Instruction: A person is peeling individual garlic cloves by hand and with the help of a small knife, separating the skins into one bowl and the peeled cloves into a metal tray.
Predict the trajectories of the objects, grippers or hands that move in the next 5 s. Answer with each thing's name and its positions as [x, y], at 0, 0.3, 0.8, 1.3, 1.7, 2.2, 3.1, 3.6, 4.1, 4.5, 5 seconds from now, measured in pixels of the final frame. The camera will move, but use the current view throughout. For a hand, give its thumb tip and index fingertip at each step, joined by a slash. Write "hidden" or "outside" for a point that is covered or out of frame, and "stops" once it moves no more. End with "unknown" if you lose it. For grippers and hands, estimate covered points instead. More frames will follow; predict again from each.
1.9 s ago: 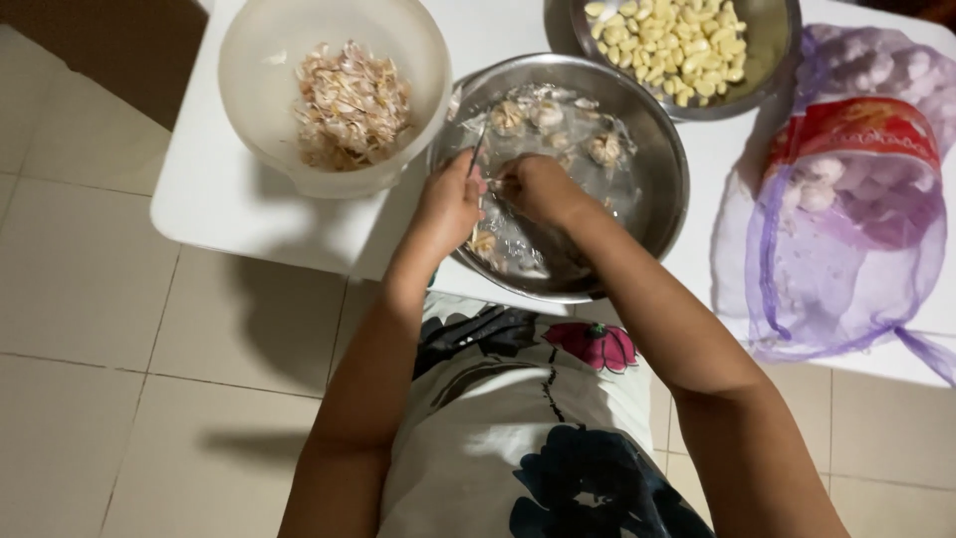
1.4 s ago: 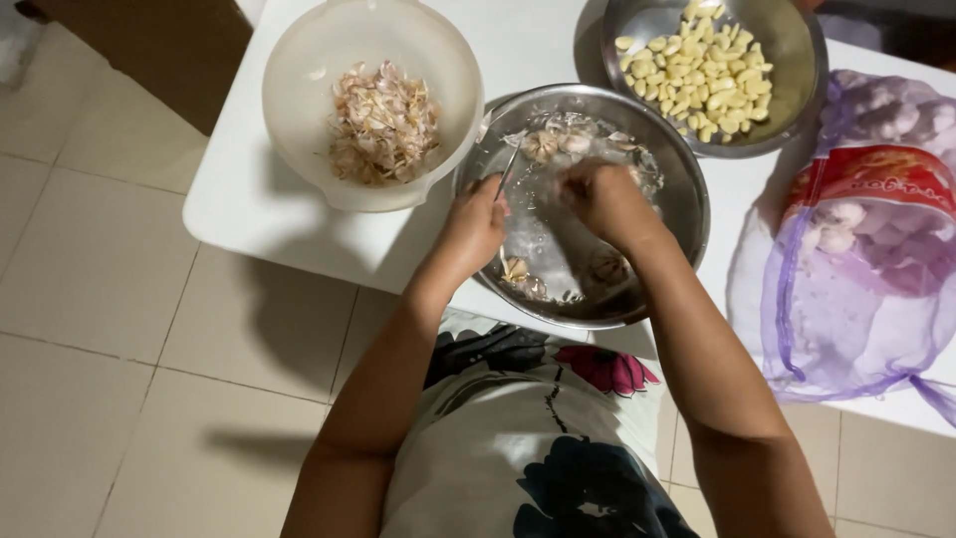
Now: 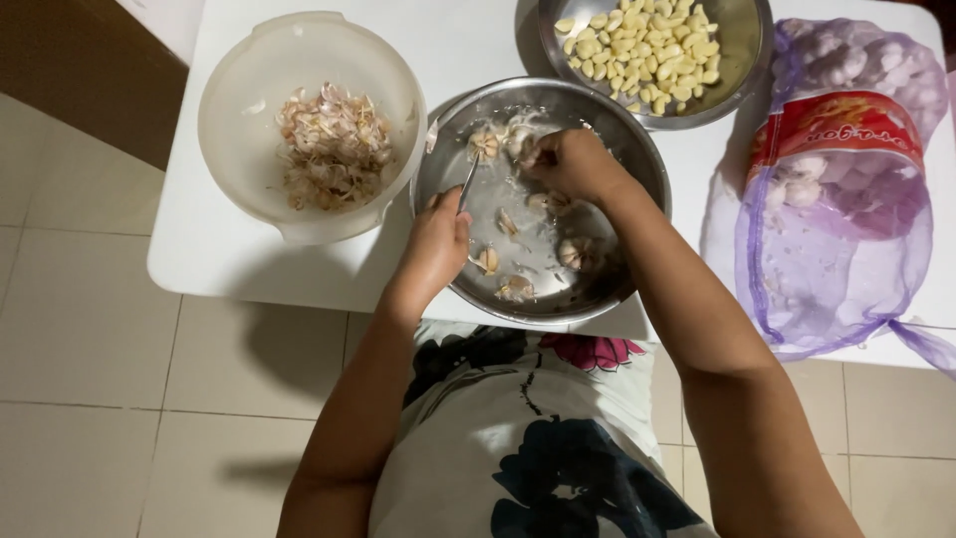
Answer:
handful of wet garlic skins: [529, 155] [490, 224] [499, 209] [507, 196] [527, 154] hidden hidden [545, 115] [339, 90] [331, 150] hidden
garlic clove with dry stalk: [487, 260] [487, 260] [487, 260] [487, 260] [487, 260] [487, 260] [487, 260] [487, 260] [487, 260] [487, 260] [501, 233]
left hand: [468, 216]/[466, 193] [468, 219]/[464, 193] [465, 215]/[461, 192] [464, 217]/[462, 194] [465, 215]/[466, 193] [472, 220]/[468, 194] [462, 217]/[459, 184] [467, 219]/[469, 194] [473, 214]/[471, 206] [474, 232]/[471, 227] [490, 243]/[486, 242]
right hand: [533, 175]/[537, 170] [498, 238]/[493, 232] [542, 158]/[554, 145] [508, 214]/[505, 207] [530, 169]/[516, 170] [552, 284]/[550, 267] [513, 179]/[514, 164] [548, 113]/[544, 98] [349, 76]/[329, 78] [347, 186]/[301, 136] [352, 166]/[329, 145]

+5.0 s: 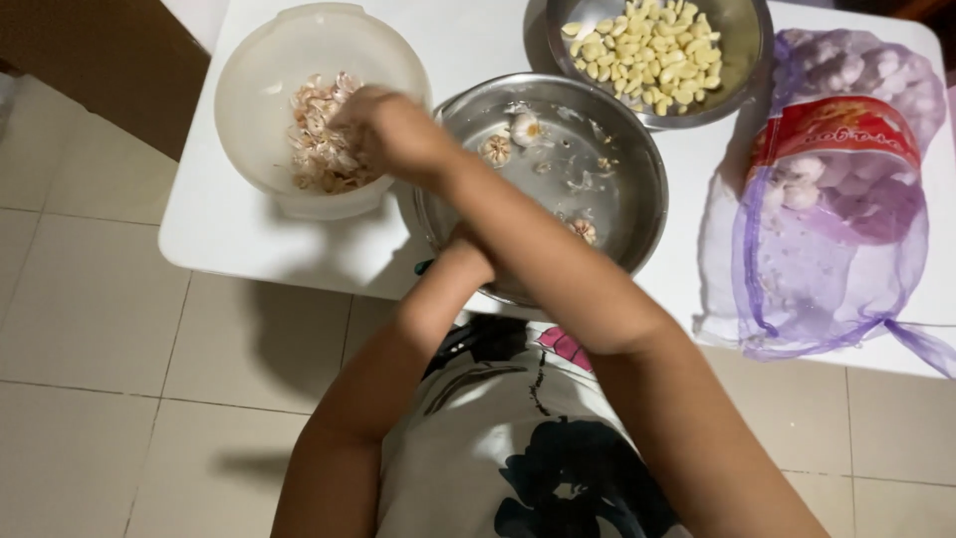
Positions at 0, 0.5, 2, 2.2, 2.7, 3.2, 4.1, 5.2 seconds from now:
small knife with green handle: hidden [506, 172] [563, 165] [565, 163] [545, 157] [539, 153] hidden [581, 180]
garlic clove with dry stalk: [498, 231] [512, 190] [590, 146] [583, 148] [573, 151] [562, 159] [574, 171] [589, 158]
left hand: [490, 238]/[485, 238] [513, 199]/[512, 169] [568, 177]/[571, 138] [563, 171]/[577, 138] [551, 163]/[555, 141] [548, 157]/[544, 151] [546, 159]/[546, 155] [580, 191]/[589, 148]
right hand: [356, 150]/[334, 129] [561, 200]/[542, 175] [582, 152]/[584, 136] [581, 152]/[577, 138] [565, 156]/[568, 138] [558, 158]/[560, 140] [575, 164]/[564, 143] [593, 162]/[581, 143]

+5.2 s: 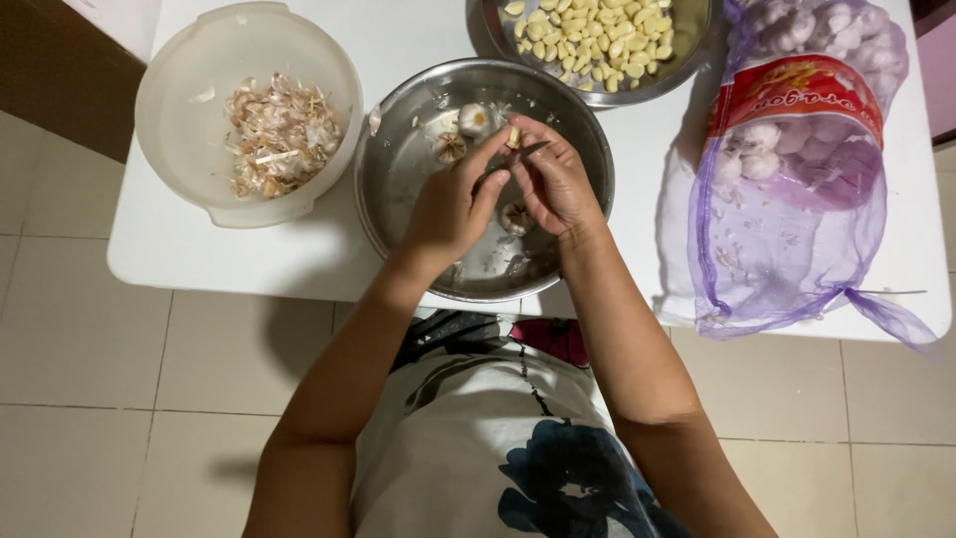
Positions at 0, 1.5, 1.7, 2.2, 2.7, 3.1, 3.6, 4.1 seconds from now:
small knife with green handle: [505, 163] [317, 114] [332, 105] [492, 162] [494, 155] [480, 170] [464, 187] [463, 188]
left hand: [504, 174]/[511, 129] [305, 131]/[318, 147] [336, 109]/[338, 83] [500, 171]/[513, 129] [498, 160]/[520, 128] [481, 153]/[495, 130] [489, 162]/[497, 118] [481, 150]/[499, 118]
right hand: [529, 143]/[518, 124] [508, 158]/[510, 114] [515, 154]/[516, 131] [521, 147]/[519, 120] [525, 137]/[517, 114] [515, 142]/[516, 111] stops

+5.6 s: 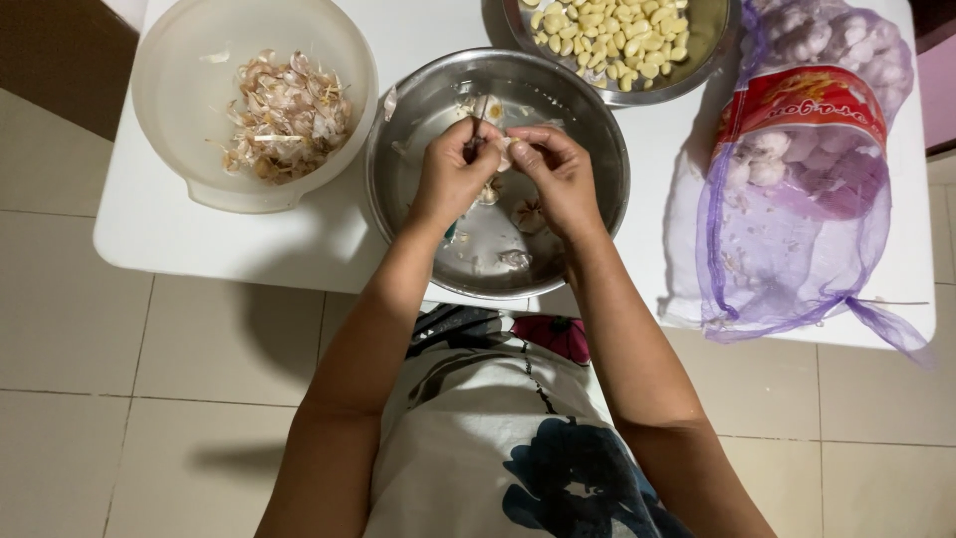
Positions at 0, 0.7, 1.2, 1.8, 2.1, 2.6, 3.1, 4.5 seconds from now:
small knife with green handle: [471, 149] [453, 140] [455, 148] [497, 158] [501, 153] hidden hidden [488, 156]
small garlic clove: hidden hidden [521, 119] [529, 118] [531, 120] [537, 116] [541, 115] [528, 129]
left hand: [495, 145]/[501, 137] [474, 131]/[479, 142] [473, 122]/[473, 86] [514, 165]/[513, 102] [515, 166]/[512, 108] [500, 140]/[504, 107] [515, 152]/[530, 112] [498, 141]/[516, 103]
right hand: [514, 140]/[511, 127] [611, 40]/[634, 30] [524, 129]/[526, 99] [538, 126]/[541, 96] [538, 127]/[541, 96] [542, 124]/[547, 98] [541, 130]/[545, 99] [535, 126]/[538, 112]

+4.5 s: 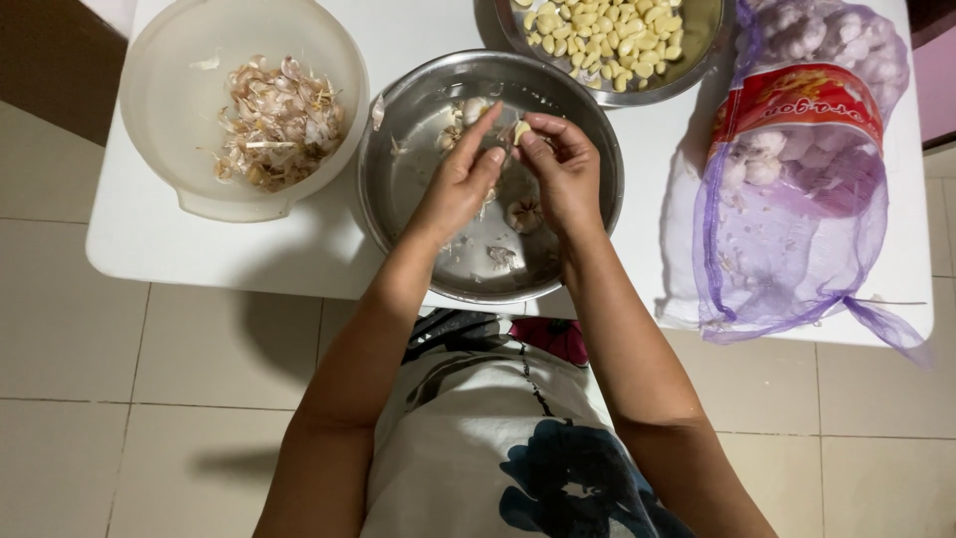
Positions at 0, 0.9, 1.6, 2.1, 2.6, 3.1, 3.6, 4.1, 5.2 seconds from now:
small knife with green handle: [481, 161] [475, 178] [456, 164] [295, 37] [286, 95] [430, 197] [432, 232] [435, 197] [469, 165]
small garlic clove: [521, 133] [535, 128] [546, 127] hidden hidden hidden hidden hidden hidden
white garlic bulb: [475, 111] [475, 111] [475, 111] [475, 111] [475, 111] [475, 111] [475, 111] [472, 104] [515, 122]
pinch of garlic skin: hidden hidden hidden [507, 160] [489, 129] [467, 91] [242, 116] hidden hidden
left hand: [490, 146]/[508, 108] [495, 155]/[511, 134] [454, 127]/[458, 98] [293, 54]/[296, 5] [282, 103]/[272, 73] [447, 187]/[454, 145] [459, 181]/[457, 180] [438, 194]/[441, 155] [516, 139]/[499, 99]
right hand: [528, 130]/[531, 115] [545, 129]/[534, 118] [553, 122]/[548, 108] outside [491, 161]/[495, 177] [465, 90]/[471, 89] [275, 122]/[236, 112] [462, 111]/[445, 85] [524, 130]/[517, 99]

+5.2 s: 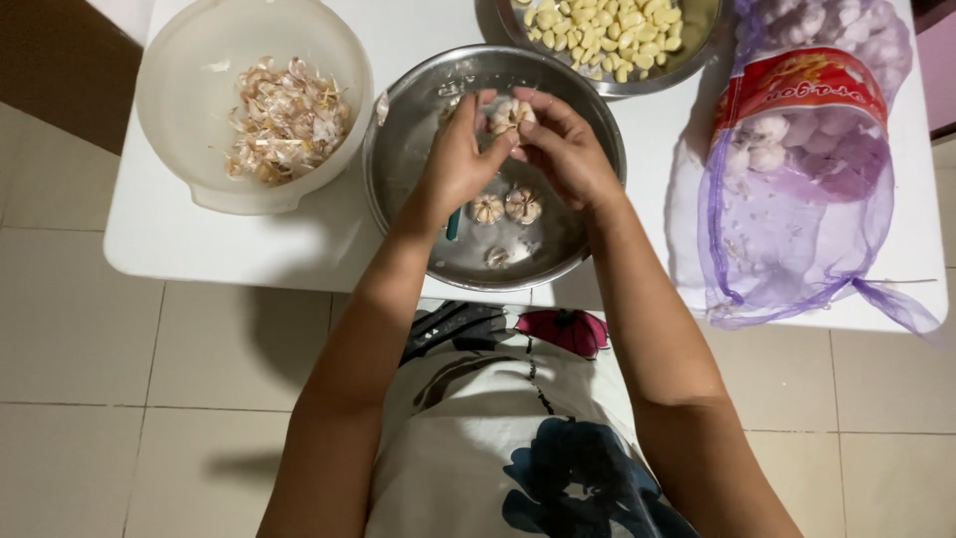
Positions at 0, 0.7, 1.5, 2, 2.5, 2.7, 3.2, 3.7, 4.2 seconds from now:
small knife with green handle: [468, 161] [497, 122] [475, 156] [485, 143] [479, 140] [484, 134] [521, 124] [524, 123] [517, 113]
white garlic bulb: [512, 118] [512, 134] [507, 137] [513, 146] [508, 151] hidden hidden hidden hidden
left hand: [513, 134]/[495, 96] [509, 153]/[502, 123] [509, 124]/[515, 123] [502, 124]/[502, 131] [498, 145]/[486, 148] [506, 142]/[480, 149] [523, 139]/[528, 105] [525, 138]/[531, 106] [519, 122]/[521, 112]
right hand: [521, 125]/[513, 95] [523, 144]/[514, 113] [522, 132]/[513, 115] [512, 142]/[516, 131] [531, 154]/[537, 146] [516, 160]/[529, 154] [539, 116]/[530, 102] [542, 113]/[533, 98] [520, 120]/[523, 102]

